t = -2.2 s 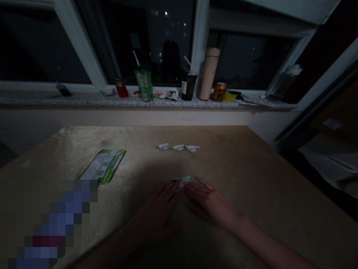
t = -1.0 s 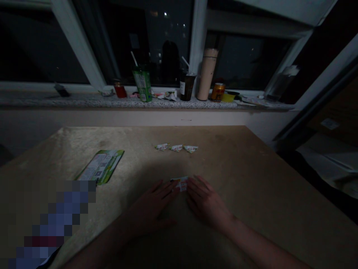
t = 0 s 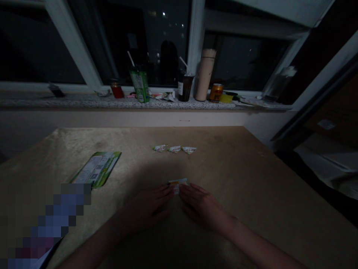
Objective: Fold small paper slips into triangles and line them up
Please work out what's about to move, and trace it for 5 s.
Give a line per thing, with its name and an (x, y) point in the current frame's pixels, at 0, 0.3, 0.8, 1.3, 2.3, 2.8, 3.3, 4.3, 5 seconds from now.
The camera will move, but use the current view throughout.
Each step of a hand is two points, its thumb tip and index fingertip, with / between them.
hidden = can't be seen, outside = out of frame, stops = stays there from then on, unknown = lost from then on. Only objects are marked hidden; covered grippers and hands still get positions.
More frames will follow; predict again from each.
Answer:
left hand: (168, 213)/(177, 192) (166, 212)/(177, 194) (168, 213)/(175, 194) (174, 215)/(176, 195) (168, 216)/(174, 199) (170, 217)/(178, 193) (169, 217)/(175, 190) (171, 208)/(175, 187) (167, 197)/(177, 194)
right hand: (185, 208)/(176, 196) (186, 207)/(177, 196) (183, 209)/(176, 195) (179, 211)/(175, 195) (182, 209)/(175, 196) (182, 210)/(175, 195) (190, 203)/(181, 192) (187, 200)/(179, 193) (185, 200)/(176, 190)

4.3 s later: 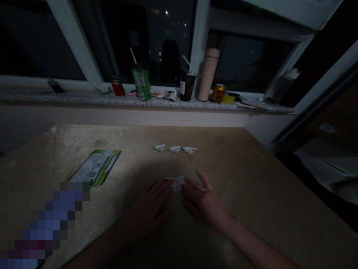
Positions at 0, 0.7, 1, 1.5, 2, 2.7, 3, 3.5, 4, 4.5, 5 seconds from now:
left hand: (170, 208)/(175, 187) (166, 197)/(177, 194) (174, 208)/(183, 205) (169, 206)/(177, 196) (169, 216)/(175, 190) (167, 222)/(176, 189) (167, 225)/(177, 193) (172, 231)/(182, 196) (171, 233)/(178, 192) (172, 236)/(181, 193) (173, 236)/(180, 194)
right hand: (186, 201)/(179, 194) (185, 200)/(176, 190) (185, 201)/(176, 193) (188, 197)/(180, 190) (187, 198)/(180, 187) (185, 196)/(176, 191) (183, 197)/(178, 192) (182, 188)/(185, 191) (177, 184)/(181, 186) (181, 183)/(185, 187) (181, 183)/(184, 186)

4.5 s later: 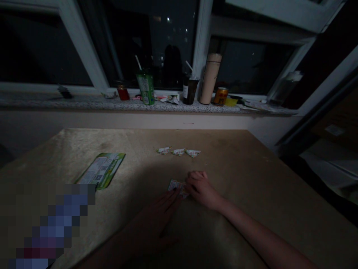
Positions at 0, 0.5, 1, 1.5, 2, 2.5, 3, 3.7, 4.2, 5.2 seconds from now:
right hand: (185, 186)/(189, 191) (184, 187)/(187, 189) (184, 186)/(187, 189) (184, 187)/(187, 189) (185, 186)/(186, 189) (188, 201)/(181, 190) (190, 225)/(183, 198) (188, 220)/(181, 199) (184, 220)/(179, 200) (194, 215)/(184, 197)

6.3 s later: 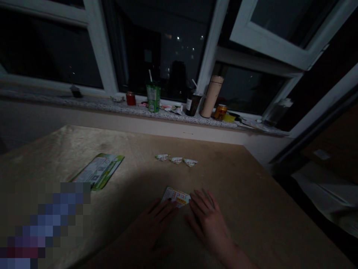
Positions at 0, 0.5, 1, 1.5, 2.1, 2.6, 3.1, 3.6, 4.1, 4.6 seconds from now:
left hand: (169, 251)/(181, 211) (169, 250)/(181, 211) (165, 248)/(178, 211) (165, 242)/(176, 214) (167, 239)/(179, 211) (167, 240)/(180, 211) (167, 240)/(179, 213) (166, 237)/(178, 212) (165, 225)/(176, 215) (167, 216)/(175, 208)
right hand: (189, 216)/(186, 203) (183, 210)/(194, 210) (178, 210)/(187, 208) (177, 209)/(187, 209) (178, 208)/(187, 207) (183, 205)/(190, 202) (189, 203)/(195, 199) (192, 200)/(189, 198) (185, 206)/(179, 203) (183, 209)/(177, 209)

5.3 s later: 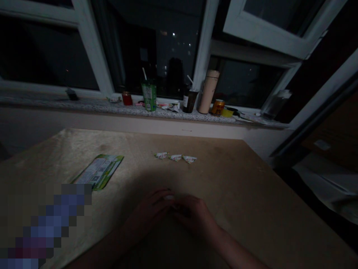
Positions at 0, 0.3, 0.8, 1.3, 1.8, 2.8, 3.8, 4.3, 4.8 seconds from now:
small printed paper slip: (171, 200) (171, 196) (177, 195) (180, 194) (179, 198) (176, 200) (177, 194) stops
left hand: (167, 206)/(175, 202) (165, 201)/(164, 178) (166, 203)/(172, 185) (171, 223)/(184, 205) (168, 224)/(183, 203) (170, 216)/(176, 212) (171, 224)/(179, 196) (174, 237)/(181, 199) (174, 237)/(181, 200)
right hand: (175, 215)/(173, 210) (179, 204)/(174, 206) (179, 200)/(180, 199) (185, 198)/(183, 183) (189, 198)/(179, 196) (178, 215)/(181, 212) (180, 199)/(180, 201) (181, 196)/(180, 200) (181, 198)/(179, 198)

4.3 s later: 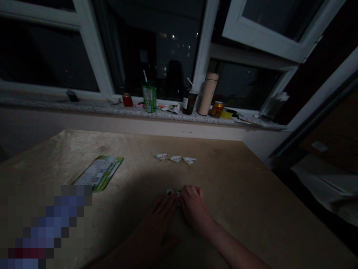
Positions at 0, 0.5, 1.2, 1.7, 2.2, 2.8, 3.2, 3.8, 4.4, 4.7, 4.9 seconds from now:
left hand: (174, 238)/(181, 201) (174, 239)/(181, 202) (173, 240)/(181, 203) (177, 245)/(181, 203) stops
right hand: (181, 198)/(180, 201) (181, 199)/(179, 199) (180, 200)/(179, 199) (185, 200)/(187, 201) (183, 204)/(187, 204) (183, 207)/(188, 206) (184, 206)/(189, 202) stops

